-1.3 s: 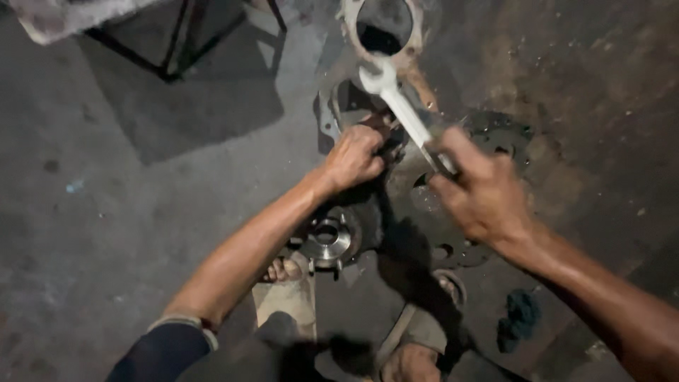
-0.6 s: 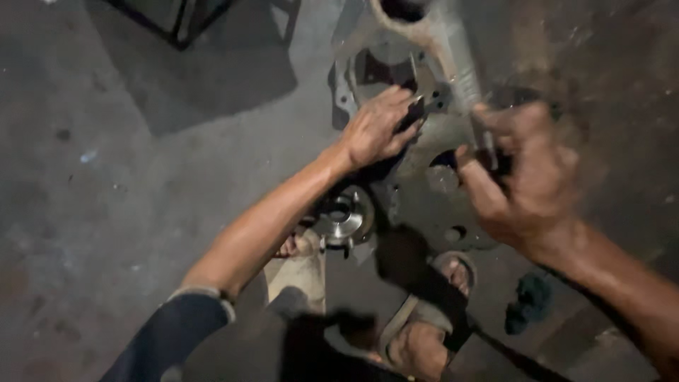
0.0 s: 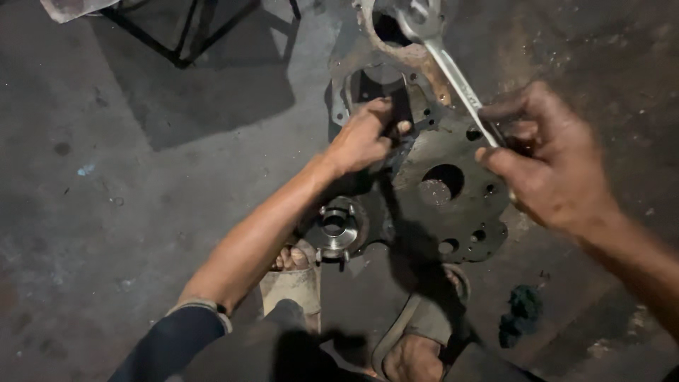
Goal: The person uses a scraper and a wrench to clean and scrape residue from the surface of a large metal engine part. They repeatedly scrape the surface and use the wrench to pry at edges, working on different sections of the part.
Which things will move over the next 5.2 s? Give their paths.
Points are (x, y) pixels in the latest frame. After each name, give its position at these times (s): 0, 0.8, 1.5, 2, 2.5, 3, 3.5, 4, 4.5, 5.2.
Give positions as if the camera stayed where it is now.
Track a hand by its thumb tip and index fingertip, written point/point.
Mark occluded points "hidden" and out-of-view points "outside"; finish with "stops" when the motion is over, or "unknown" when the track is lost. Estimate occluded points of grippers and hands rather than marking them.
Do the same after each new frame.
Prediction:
silver open-end wrench: (458, 83) (428, 102) (407, 116) (417, 100) (434, 86) (455, 84) (416, 107) (423, 107) (388, 125) (387, 164)
small metal scraper: (393, 120) (393, 126) (394, 131) (404, 126) (415, 120) (393, 117) (393, 124) (393, 132) hidden hidden
left hand: (403, 131)/(395, 117) (409, 122)/(392, 121) (392, 138)/(400, 108) (391, 148)/(405, 109) (395, 154)/(410, 114) (385, 141)/(387, 122) (382, 149)/(405, 115) (393, 138)/(382, 133) (390, 145)/(387, 132) (391, 149)/(388, 137)

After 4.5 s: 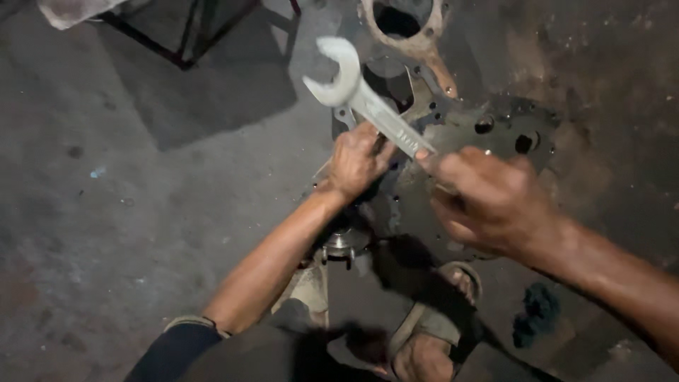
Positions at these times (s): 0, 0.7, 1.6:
silver open-end wrench: (387, 122) (389, 161) (388, 170)
right hand: (446, 182)/(446, 179) (438, 224)/(417, 184) (437, 225)/(421, 195)

